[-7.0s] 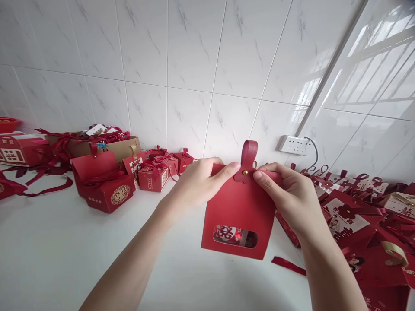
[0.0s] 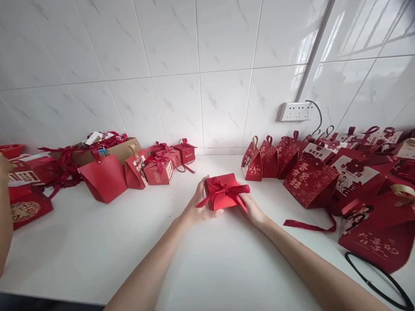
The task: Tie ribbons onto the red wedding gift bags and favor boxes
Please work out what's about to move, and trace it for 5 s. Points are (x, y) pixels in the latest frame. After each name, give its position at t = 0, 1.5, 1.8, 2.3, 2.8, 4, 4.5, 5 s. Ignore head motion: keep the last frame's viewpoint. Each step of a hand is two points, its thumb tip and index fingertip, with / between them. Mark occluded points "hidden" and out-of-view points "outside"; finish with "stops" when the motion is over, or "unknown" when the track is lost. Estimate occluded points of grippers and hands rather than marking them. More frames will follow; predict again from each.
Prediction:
left hand: (222, 212)/(210, 176) (211, 187)/(206, 175) (210, 185)/(205, 188) (217, 197)/(211, 202) (215, 188)/(211, 191) (216, 194)/(211, 197) (215, 190)/(208, 197) (211, 188)/(206, 195)
right hand: (234, 189)/(228, 186) (236, 186)/(238, 188) (240, 184)/(232, 191) (240, 180)/(241, 192) (241, 180)/(239, 191) (241, 184)/(237, 181) (240, 182)/(232, 186) (241, 179)/(235, 189)

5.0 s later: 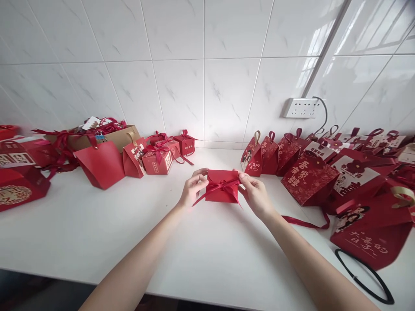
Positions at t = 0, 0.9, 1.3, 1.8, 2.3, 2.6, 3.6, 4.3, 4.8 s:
red favor box with round gold emblem and ribbon bow: (222, 186) (222, 188) (222, 186) (221, 189) (218, 188) (217, 187) (212, 185) (212, 185) (218, 190)
left hand: (209, 181)/(204, 188) (209, 180)/(204, 187) (210, 179)/(204, 187) (217, 187)/(206, 184) (219, 188)/(209, 171) (221, 189)/(207, 173) (214, 182)/(200, 170) (215, 185)/(202, 171) (221, 190)/(209, 174)
right hand: (240, 174)/(233, 183) (242, 175)/(237, 184) (241, 175)/(235, 183) (239, 174)/(231, 182) (237, 179)/(229, 181) (228, 188)/(231, 185) (223, 197)/(230, 209) (226, 203)/(234, 208) (231, 183)/(235, 189)

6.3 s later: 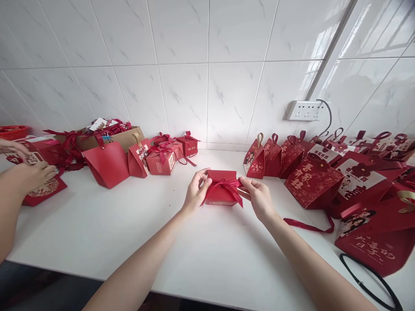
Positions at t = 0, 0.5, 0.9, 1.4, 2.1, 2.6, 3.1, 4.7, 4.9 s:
red favor box with round gold emblem and ribbon bow: (221, 187) (220, 188) (222, 191) (220, 194) (240, 180) (241, 179) hidden hidden (237, 169)
pinkish-red double-happiness favor box with ribbon bow: (161, 161) (161, 161) (161, 161) (161, 161) (156, 162) (159, 159) (225, 171) (197, 167) (196, 167)
left hand: (210, 177)/(205, 183) (218, 186)/(207, 167) (219, 189)/(213, 166) (215, 182)/(211, 168) (167, 169)/(145, 165) (169, 166)/(144, 161) (204, 172)/(211, 166) (181, 163)/(199, 166) (181, 162)/(202, 165)
right hand: (239, 175)/(238, 186) (239, 175)/(239, 184) (238, 175)/(238, 184) (224, 200)/(231, 171) (237, 180)/(248, 173) (237, 180)/(258, 169) (239, 182)/(247, 161) unknown

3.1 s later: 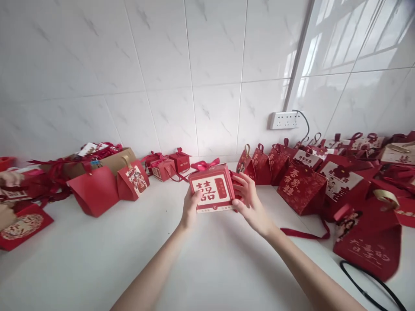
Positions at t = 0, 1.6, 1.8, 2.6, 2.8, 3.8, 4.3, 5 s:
red favor box with round gold emblem and ribbon bow: hidden hidden (229, 183) (240, 180) (238, 182) (233, 187) (232, 189) (236, 191)
pinkish-red double-happiness favor box with ribbon bow: (212, 189) (188, 186) (186, 186) (184, 184) (188, 186) (201, 194) (206, 197) (189, 185)
left hand: (195, 190)/(203, 182) (173, 182)/(192, 183) (173, 182)/(195, 182) (175, 188)/(176, 178) (194, 205)/(169, 175) unknown

